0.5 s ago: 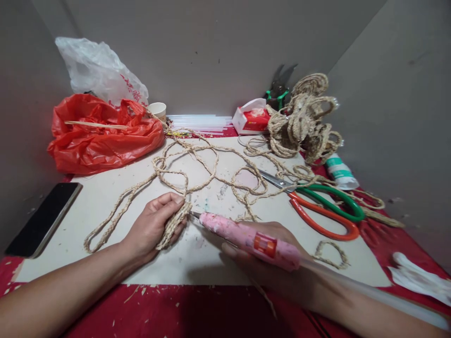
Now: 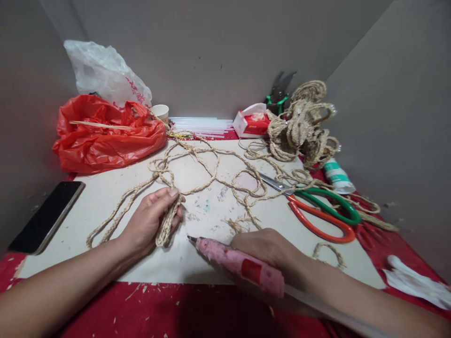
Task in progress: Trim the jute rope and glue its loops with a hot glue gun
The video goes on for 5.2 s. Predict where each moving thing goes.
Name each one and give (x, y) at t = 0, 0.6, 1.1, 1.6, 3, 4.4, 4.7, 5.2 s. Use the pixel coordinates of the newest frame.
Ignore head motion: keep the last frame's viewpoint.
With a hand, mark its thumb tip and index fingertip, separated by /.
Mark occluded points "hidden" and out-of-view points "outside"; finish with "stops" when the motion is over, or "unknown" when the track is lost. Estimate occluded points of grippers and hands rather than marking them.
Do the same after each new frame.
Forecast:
pink hot glue gun: (245, 267) (223, 283) stops
looped jute rope with trailing strand: (168, 221) (161, 203) (166, 206) (169, 202) (156, 189) (159, 185) (165, 182) (185, 203)
left hand: (181, 192)/(178, 205) (167, 211)/(175, 205) (175, 216)/(177, 211) (171, 208)/(173, 196) (160, 191)/(157, 180) (146, 188)/(161, 171) (139, 179)/(157, 166) (144, 164)/(139, 197)
right hand: (236, 271)/(244, 274) (208, 211)/(187, 188) (187, 189)/(196, 194) (198, 190)/(199, 195) (173, 200)/(165, 186) (153, 206)/(160, 207) (166, 202)/(169, 199) (188, 215)/(190, 207)

